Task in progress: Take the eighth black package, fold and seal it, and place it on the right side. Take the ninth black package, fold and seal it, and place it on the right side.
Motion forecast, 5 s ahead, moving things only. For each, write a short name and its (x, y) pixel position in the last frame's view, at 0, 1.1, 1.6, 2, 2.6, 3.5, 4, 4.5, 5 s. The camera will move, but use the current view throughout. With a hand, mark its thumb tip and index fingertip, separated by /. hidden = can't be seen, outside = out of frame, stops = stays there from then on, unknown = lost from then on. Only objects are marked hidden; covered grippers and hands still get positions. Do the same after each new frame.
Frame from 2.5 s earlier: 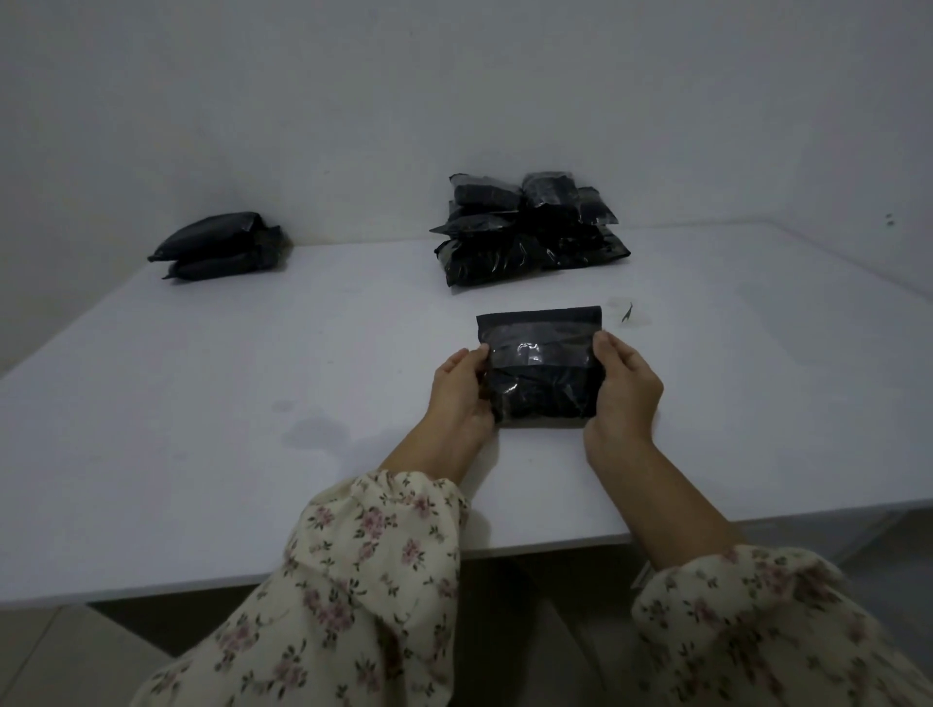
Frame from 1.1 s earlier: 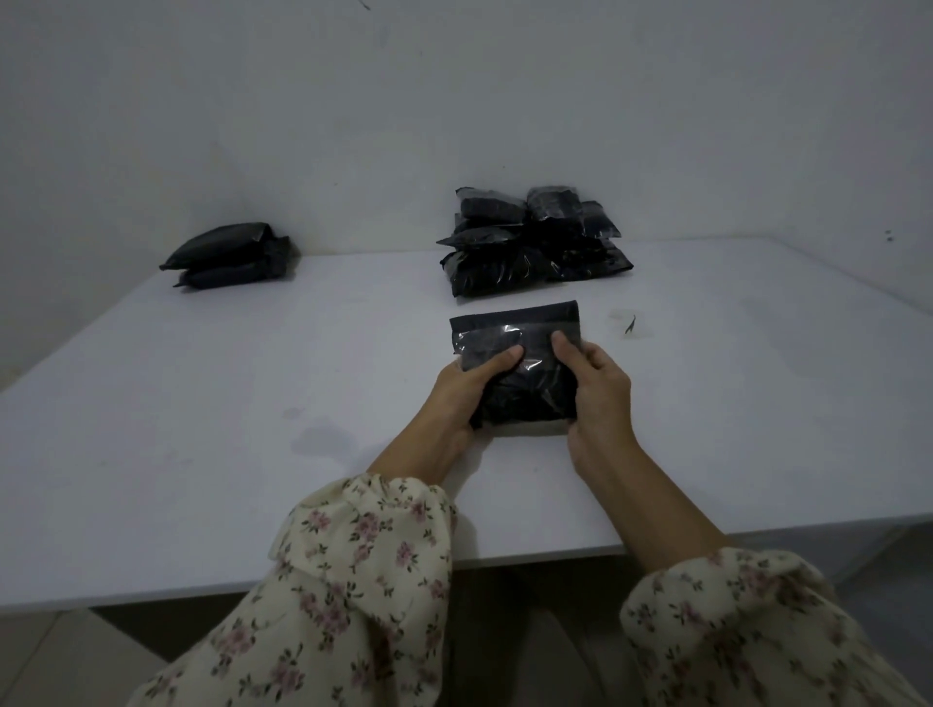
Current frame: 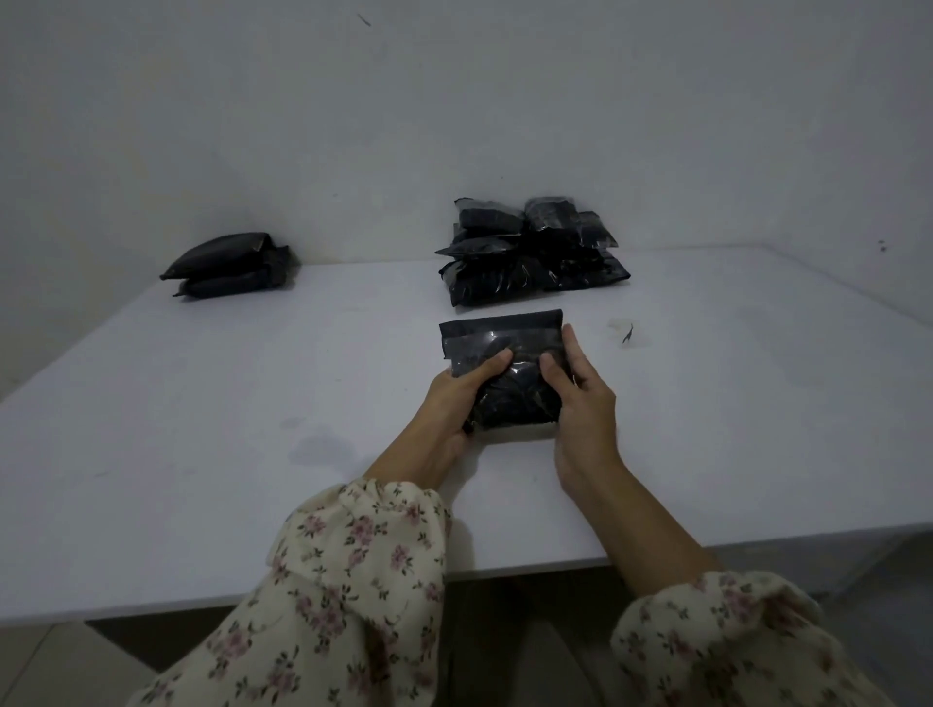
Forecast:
small taped black package: (506, 369) (521, 368) (521, 365) (480, 350) (492, 217) (486, 196) stops
black plastic mailer package: (219, 255) (219, 255) (219, 255) (219, 255) (219, 255) (219, 255) (222, 253) (307, 270) (347, 318)
left hand: (516, 357)/(509, 353) (477, 351)/(526, 355) (452, 357)/(457, 338) (443, 350)/(442, 334) (413, 245)/(403, 237) (396, 286)/(397, 277) (265, 272)/(263, 268) (333, 295)/(340, 303) (297, 287)/(274, 277)
right hand: (540, 359)/(562, 328) (548, 363)/(557, 340) (549, 362)/(562, 340) (503, 338)/(504, 332) (496, 216)/(494, 219) (471, 201)/(482, 198) (310, 306)/(327, 290) (344, 257)/(334, 288) (380, 318)/(372, 316)

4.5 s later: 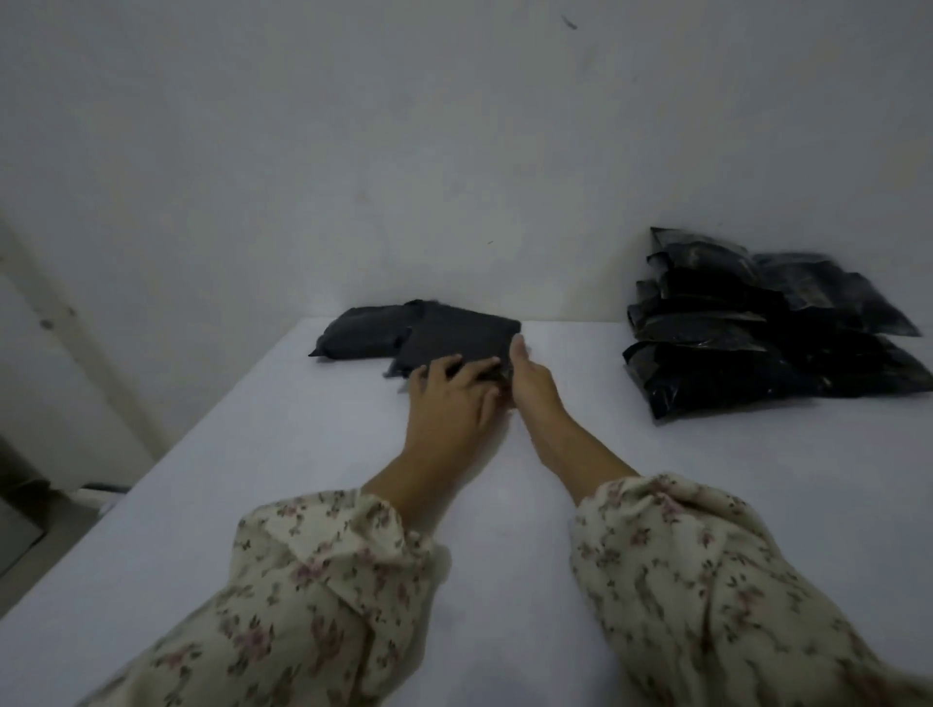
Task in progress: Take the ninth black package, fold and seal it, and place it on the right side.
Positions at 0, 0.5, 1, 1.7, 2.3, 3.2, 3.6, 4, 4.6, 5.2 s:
black plastic mailer package: (456, 346) (513, 433) (573, 426) (618, 584) (623, 619) (638, 636) (658, 677) (655, 701) outside (650, 699)
left hand: (492, 390)/(494, 392) (459, 396)/(427, 372) (562, 450)/(556, 416) (550, 545)/(560, 520) (546, 536)/(540, 507) (565, 559)/(569, 525) (569, 605)/(578, 549) (547, 593)/(580, 600) (579, 628)/(597, 625) (526, 549)/(563, 547)
right hand: (507, 336)/(485, 368) (566, 448)/(555, 443) (563, 543)/(547, 484) (699, 550)/(673, 513) (686, 543)/(697, 532) (678, 560)/(676, 518) (725, 618)/(709, 569) (727, 616)/(731, 628) (713, 618)/(708, 621) (758, 564)/(713, 549)

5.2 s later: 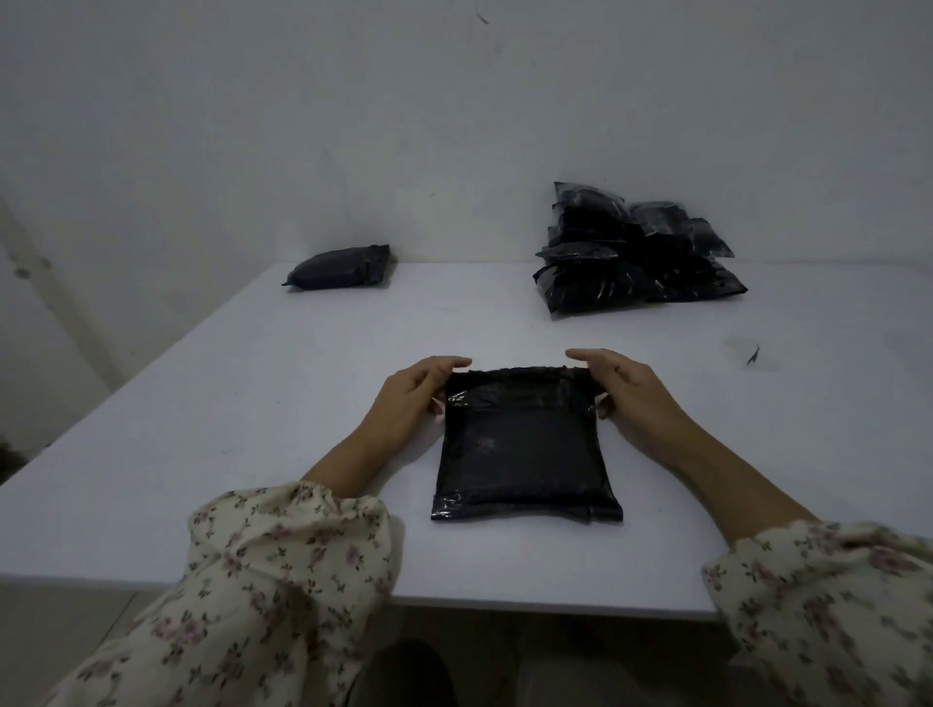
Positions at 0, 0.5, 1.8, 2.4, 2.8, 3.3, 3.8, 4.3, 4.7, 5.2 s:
black plastic mailer package: (525, 449) (524, 457) (509, 447) (641, 437) (751, 430) (870, 441) (874, 435) (874, 435) (878, 435) (887, 434)
left hand: (445, 360)/(471, 362) (438, 396)/(467, 399) (451, 405)/(483, 399) (662, 411)/(676, 395) (771, 404)/(796, 391) (897, 416)/(925, 407) (897, 411)/outside (894, 412)/(932, 407) (901, 414)/outside (920, 414)/outside
right hand: (586, 357)/(564, 357) (588, 397)/(571, 398) (581, 406)/(551, 408) (729, 416)/(698, 409) (818, 386)/(806, 382) outside outside outside outside outside

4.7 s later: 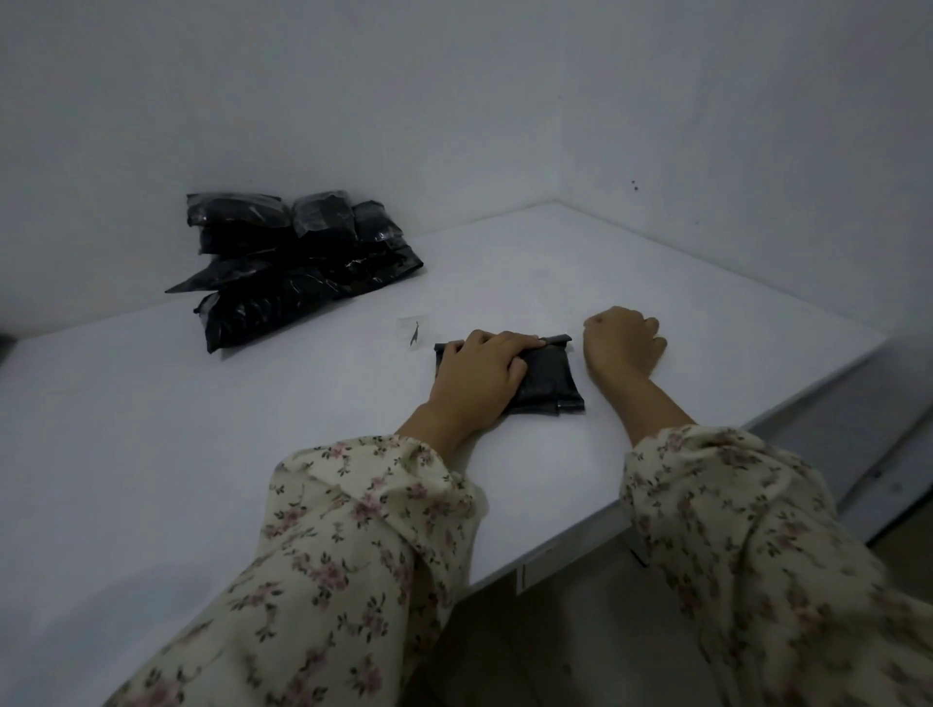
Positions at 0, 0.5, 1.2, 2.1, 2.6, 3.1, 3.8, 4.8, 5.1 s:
black plastic mailer package: (510, 376) (513, 373) (453, 402) (372, 440) (261, 483) (217, 501) (228, 489) (250, 490) (252, 489)
strip of clear tape: hidden (570, 306) (461, 292) (338, 360) (210, 421) (176, 443) (206, 425) (238, 444) (240, 448)
left hand: (515, 354)/(541, 337) (522, 351)/(547, 336) (456, 381)/(487, 355) (280, 348)/(339, 357) (132, 414)/(141, 403) (82, 443)/(99, 430) (100, 435)/(115, 425) (144, 451)/(160, 429) (143, 454)/(160, 435)
right hand: (610, 319)/(605, 331) (571, 294)/(573, 303) (475, 271)/(472, 280) (369, 330)/(382, 335) (241, 402)/(261, 407) (237, 427)/(233, 411) (258, 378)/(282, 340) (315, 424)/(337, 384) (301, 424)/(334, 386)

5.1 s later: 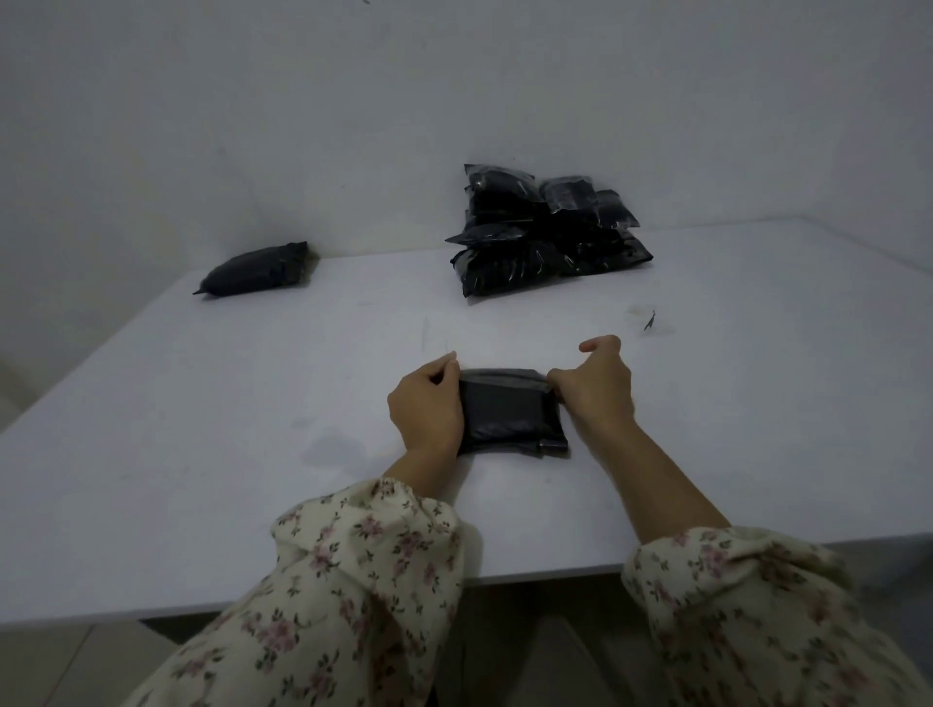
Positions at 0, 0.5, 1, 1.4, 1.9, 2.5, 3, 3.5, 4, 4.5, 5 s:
black plastic mailer package: (503, 413) (503, 409) (502, 409) (500, 409) (499, 413) (487, 391) (475, 364) (482, 367) stops
strip of clear tape: (501, 378) (503, 374) (500, 370) (497, 373) (496, 376) (475, 351) (468, 328) stops
left hand: (442, 360)/(447, 350) (442, 345)/(455, 341) (437, 343)/(448, 347) (425, 355)/(447, 358) (426, 364)/(446, 377) (405, 355)/(428, 348) (405, 319)/(427, 314) (408, 322)/(431, 324) (415, 318)/(435, 338) (402, 321)/(423, 349) (393, 316)/(396, 321)
right hand: (552, 372)/(582, 348) (566, 377)/(589, 350) (579, 365)/(593, 339) (564, 375)/(582, 343) (547, 375)/(573, 363) (542, 350)/(529, 345) (543, 321)/(519, 316) (523, 320)/(515, 320) (535, 315)/(521, 316) (539, 311)/(526, 309) (548, 313)/(535, 309)

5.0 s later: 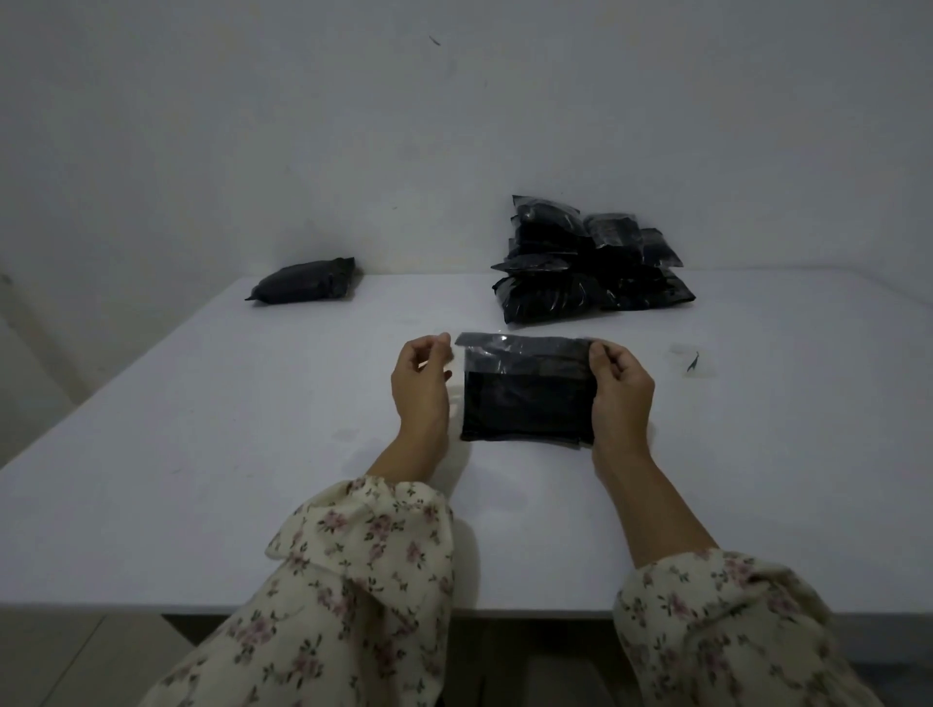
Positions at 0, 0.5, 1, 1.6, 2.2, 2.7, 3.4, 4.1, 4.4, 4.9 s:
black plastic mailer package: (528, 389) (531, 390) (538, 387) (512, 388) (501, 389) (494, 389) (494, 386) (498, 392) (516, 389) (494, 350)
strip of clear tape: (520, 354) (525, 360) (535, 354) (511, 353) (501, 357) (494, 355) (493, 348) (496, 357) (518, 354) (481, 313)
left hand: (442, 338)/(444, 343) (454, 353)/(458, 360) (468, 355)/(490, 359) (456, 322)/(471, 338) (466, 342)/(443, 329) (456, 344)/(453, 345) (456, 342)/(453, 346) (462, 342)/(434, 342) (454, 337)/(481, 349) (469, 323)/(485, 325)
right hand: (595, 348)/(582, 342) (596, 351)/(582, 349) (601, 348)/(588, 343) (572, 343)/(558, 338) (560, 330)/(548, 339) (553, 346)/(534, 342) (538, 356)/(563, 316) (545, 363)/(536, 356) (564, 359)/(552, 358) (442, 372)/(492, 311)

